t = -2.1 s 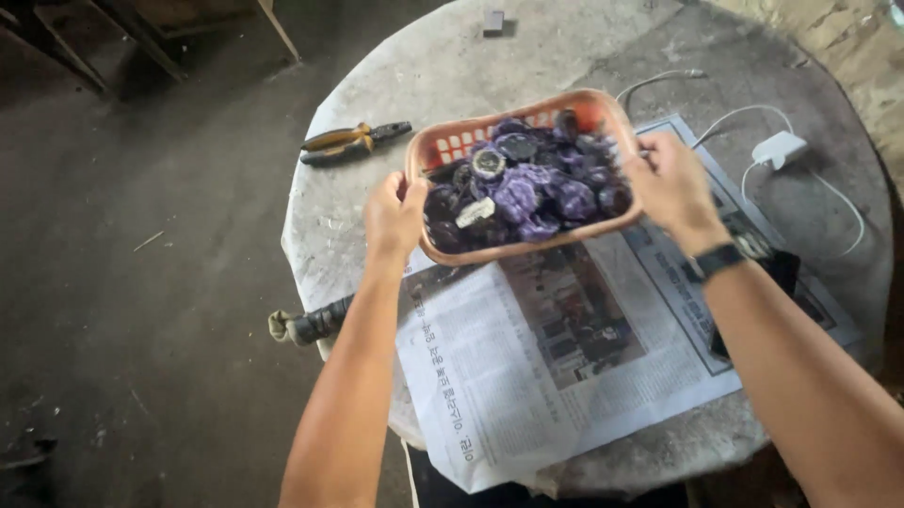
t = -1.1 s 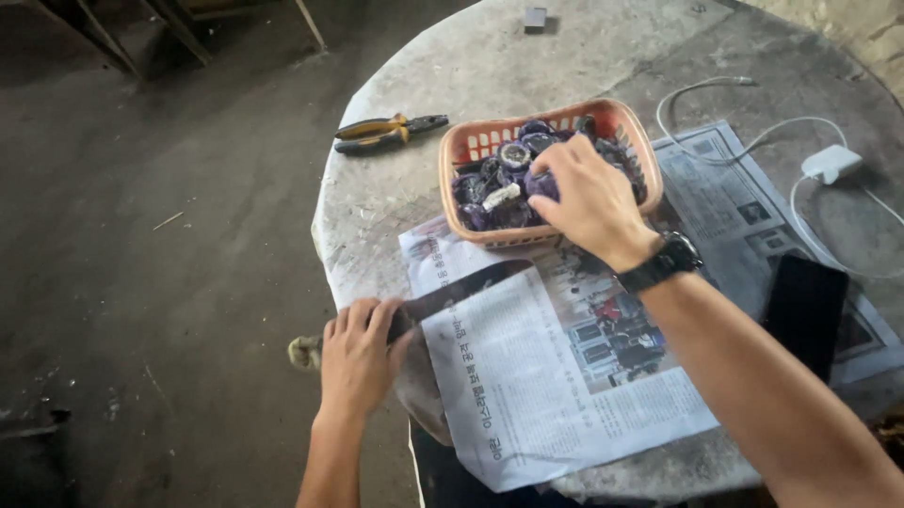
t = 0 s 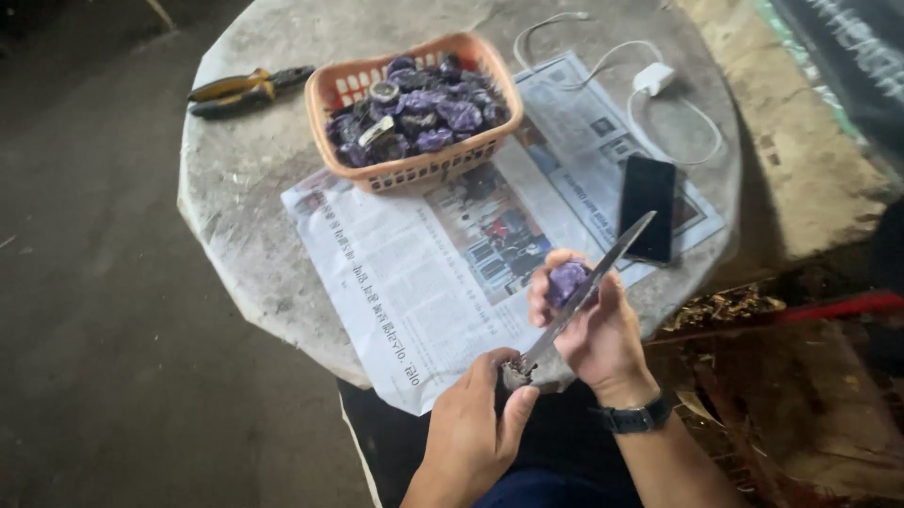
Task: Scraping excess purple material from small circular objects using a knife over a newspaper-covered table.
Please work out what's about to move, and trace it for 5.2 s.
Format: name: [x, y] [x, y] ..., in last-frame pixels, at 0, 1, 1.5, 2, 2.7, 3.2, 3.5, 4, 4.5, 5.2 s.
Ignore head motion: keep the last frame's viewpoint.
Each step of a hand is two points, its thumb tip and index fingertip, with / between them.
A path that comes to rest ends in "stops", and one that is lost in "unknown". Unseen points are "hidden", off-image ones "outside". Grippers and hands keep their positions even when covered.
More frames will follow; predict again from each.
long knife with black handle: [552, 330] [532, 292] [454, 284] [429, 275] [426, 275] [428, 273] [427, 274] [424, 276] [426, 280] [420, 272]
black smartphone: [647, 209] [647, 209] [647, 209] [647, 209] [647, 209] [650, 205] [651, 207] [668, 206] [690, 172] [686, 175]
small black disc with purple coating: [569, 284] [551, 254] hidden hidden [494, 232] [494, 232] [494, 232] [494, 232] [494, 232] [516, 226]
left hand: [530, 388]/[515, 357] [525, 333]/[494, 314] [453, 299]/[454, 297] [425, 295]/[445, 294] [425, 294]/[444, 294] [428, 297]/[445, 294] [427, 298]/[444, 297] [427, 295]/[442, 297] [430, 305]/[441, 300] [426, 295]/[438, 303]
right hand: [608, 278]/[551, 264] [595, 216]/[550, 238] [507, 251]/[506, 234] [499, 257]/[500, 262] [495, 229]/[500, 205] [604, 201]/[667, 153] [615, 203]/[672, 157] [644, 233]/[677, 163] [670, 186]/[706, 131] [535, 203]/[507, 199]

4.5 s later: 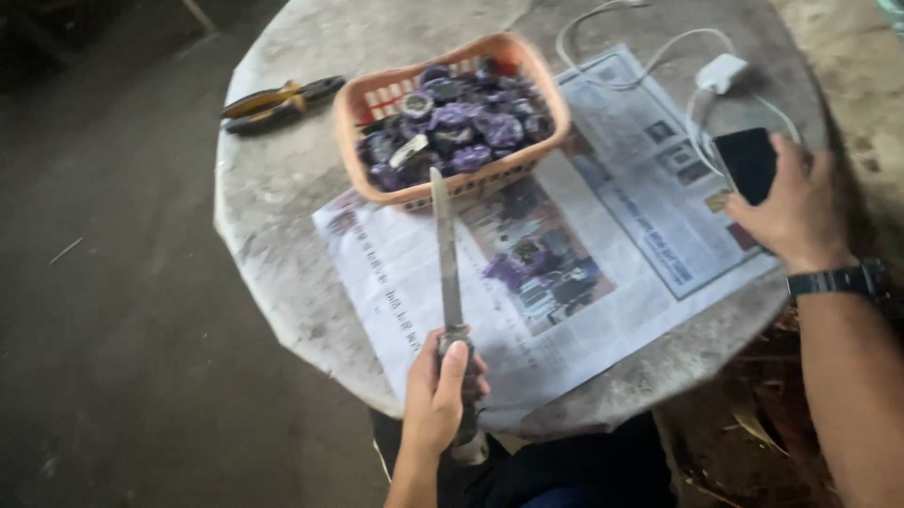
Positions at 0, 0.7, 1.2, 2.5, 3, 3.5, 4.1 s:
long knife with black handle: [453, 313] [446, 309] [518, 330] [496, 309] [544, 323] [535, 302] [535, 300]
small black disc with purple coating: [527, 254] [551, 248] [538, 258] [562, 251] [562, 244] [558, 243] [563, 250]
left hand: [458, 344]/[470, 334] [453, 336]/[467, 340] [520, 379]/[501, 344] [503, 341]/[486, 329] [547, 361]/[522, 334] [536, 339]/[509, 329] [535, 336]/[508, 333]
right hand: [733, 199]/[779, 135] [573, 230]/[542, 223] [560, 266]/[531, 238] [560, 249]/[547, 228] [590, 219]/[531, 213] [593, 221]/[536, 223] [594, 223]/[550, 236]

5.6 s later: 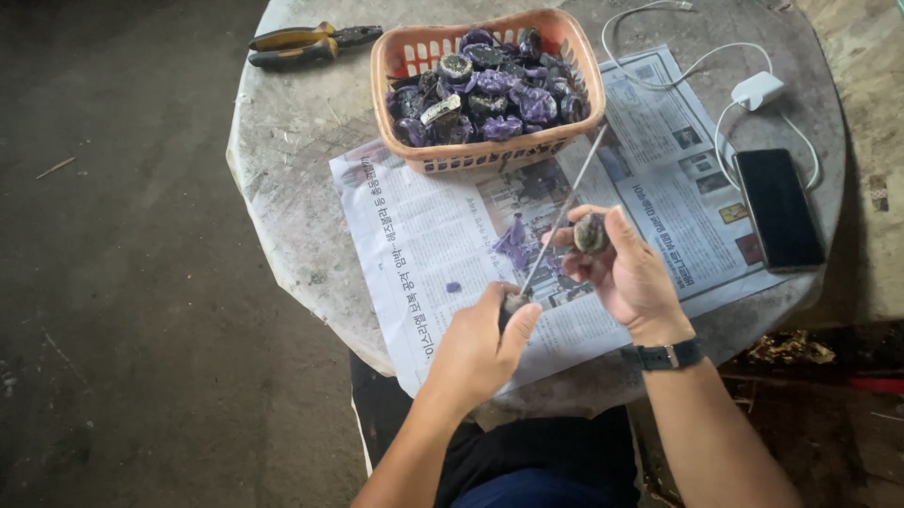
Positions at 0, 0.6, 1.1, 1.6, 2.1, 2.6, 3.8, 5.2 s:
long knife with black handle: [528, 282] [557, 288] [522, 290] [478, 270] [464, 268] [454, 268] [519, 283] [534, 290]
small black disc with purple coating: [592, 233] [578, 248] [581, 243] [604, 191] [633, 145] stops
small black disc with purple coating: hidden hidden hidden hidden hidden [545, 95] [534, 253] [544, 241]
left hand: [540, 306]/[522, 301] [561, 311]/[539, 311] [538, 305]/[516, 300] [479, 291]/[487, 301] [462, 297]/[474, 306] [454, 293]/[469, 305] [516, 325]/[496, 327] [532, 327]/[512, 320]
right hand: [618, 209]/[574, 213] [609, 218]/[564, 227] [596, 212]/[561, 209] [591, 190]/[592, 166] [626, 102]/[630, 68] [532, 115]/[538, 80] [554, 212]/[522, 240] [582, 210]/[532, 225]

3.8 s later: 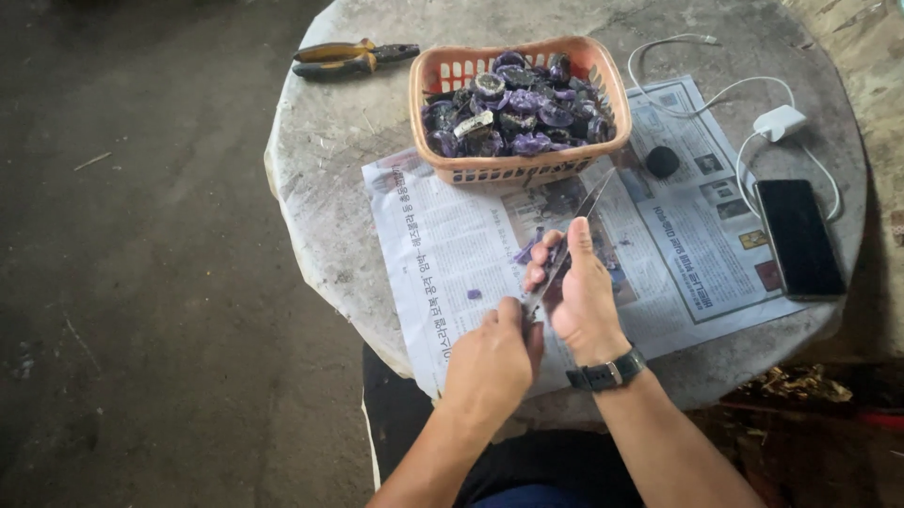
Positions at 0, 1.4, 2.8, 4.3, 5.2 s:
long knife with black handle: [542, 286] [557, 292] [557, 292] [563, 297] [520, 284]
small black disc with purple coating: [559, 257] [572, 244] [574, 249] [578, 249] [551, 229]
left hand: [538, 326]/[517, 328] [554, 327]/[534, 321] [557, 332]/[533, 318] [564, 341]/[537, 320] [528, 312]/[510, 305]
right hand: [581, 219]/[548, 245] [610, 215]/[561, 228] [640, 228]/[557, 223] [601, 220]/[560, 220] [561, 242]/[556, 215]

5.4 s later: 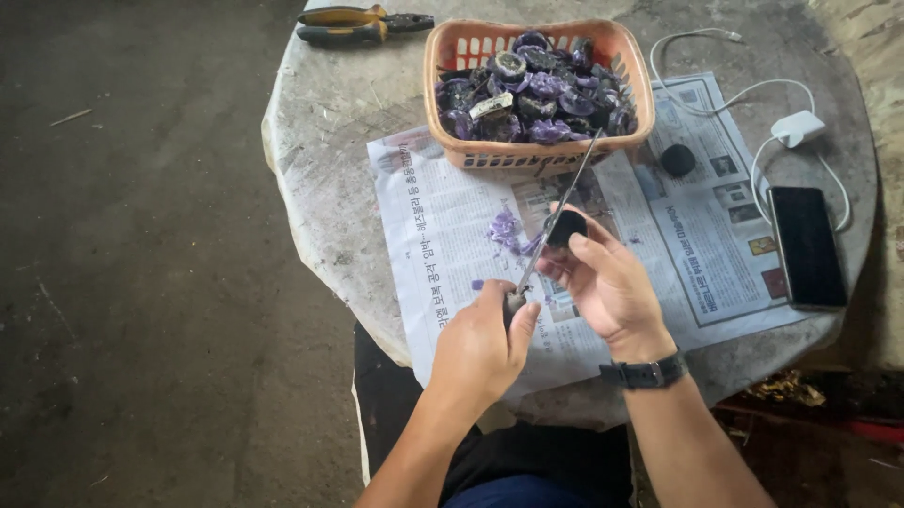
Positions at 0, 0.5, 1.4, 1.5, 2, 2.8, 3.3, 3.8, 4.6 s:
long knife with black handle: [525, 277] [534, 272] [554, 278] [523, 263] [557, 276] [562, 287] [574, 294] [578, 281] [578, 280]
small black disc with purple coating: [565, 230] [578, 229] [585, 230] [584, 238] [590, 235] [588, 239] [603, 243] [604, 241] [611, 244]
left hand: [536, 306]/[514, 301] [543, 309]/[515, 290] [549, 313]/[523, 289] [527, 303]/[501, 284] [551, 319]/[527, 294] [562, 331]/[534, 305] [575, 330]/[551, 314] [570, 322]/[540, 312] [574, 318]/[544, 308]
right hand: [572, 238]/[564, 209] [598, 218]/[571, 211] [595, 239]/[590, 210] [589, 248]/[583, 215] [587, 243]/[582, 227] [613, 229]/[571, 214] [666, 224]/[587, 213] [659, 218]/[593, 221] [687, 219]/[596, 211]

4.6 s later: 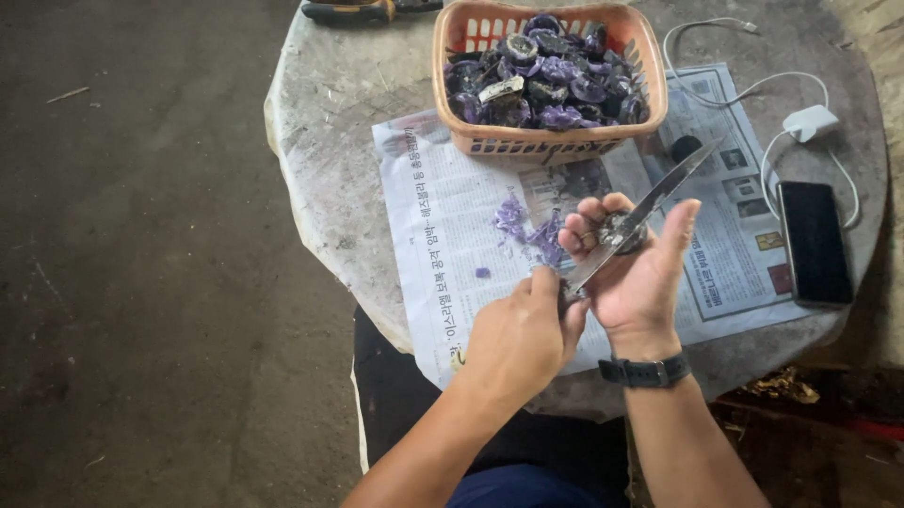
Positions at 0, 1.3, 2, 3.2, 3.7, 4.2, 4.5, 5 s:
long knife with black handle: [586, 270] [584, 258] [523, 256] [553, 263] [574, 264] [579, 266] [575, 256] [559, 243]
small black disc with purple coating: [621, 233] [611, 236] [592, 241] [589, 228] [600, 229] [604, 241] [600, 231] [587, 222]
left hand: [581, 308]/[550, 297] [575, 295]/[546, 286] [531, 282]/[510, 276] [553, 300]/[525, 284] [563, 305]/[532, 298] [563, 311]/[532, 291] [566, 292]/[532, 286] [555, 277]/[523, 270]
right hand: [701, 209]/[607, 199] [660, 205]/[599, 212] [602, 222]/[580, 206] [612, 198]/[567, 195] [665, 202]/[568, 198] [675, 216]/[586, 220] [674, 207]/[586, 215] [622, 186]/[576, 189]

